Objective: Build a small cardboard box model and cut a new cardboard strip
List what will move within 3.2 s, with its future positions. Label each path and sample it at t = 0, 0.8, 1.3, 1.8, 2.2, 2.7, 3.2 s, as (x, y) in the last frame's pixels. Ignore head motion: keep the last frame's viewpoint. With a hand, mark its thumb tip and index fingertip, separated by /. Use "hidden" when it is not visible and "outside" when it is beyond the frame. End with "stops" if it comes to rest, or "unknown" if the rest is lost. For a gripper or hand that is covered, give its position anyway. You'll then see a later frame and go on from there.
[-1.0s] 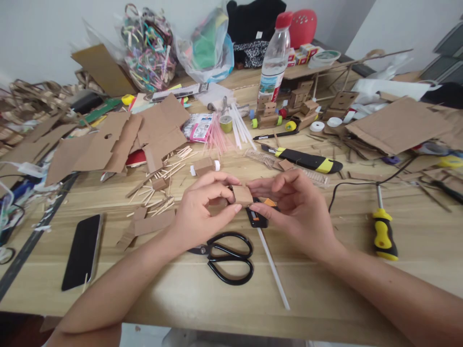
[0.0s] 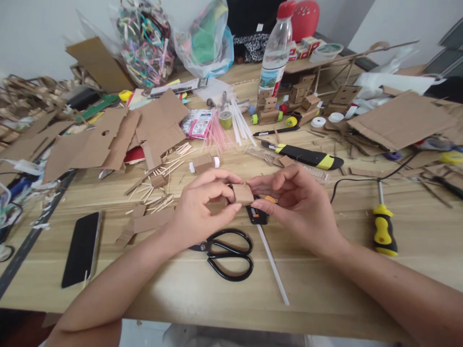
small folded cardboard box: (242, 194) (243, 195) (244, 195) (244, 196) (245, 199) (230, 188) (211, 186)
left hand: (235, 200)/(231, 209) (234, 200)/(231, 210) (235, 201)/(232, 211) (237, 203)/(231, 212) (239, 207)/(229, 214) (222, 194)/(217, 201) (205, 193)/(215, 188)
right hand: (253, 202)/(278, 191) (253, 203)/(277, 196) (254, 203)/(279, 197) (255, 205)/(278, 194) (258, 201)/(280, 194) (261, 181)/(273, 183) (259, 181)/(265, 180)

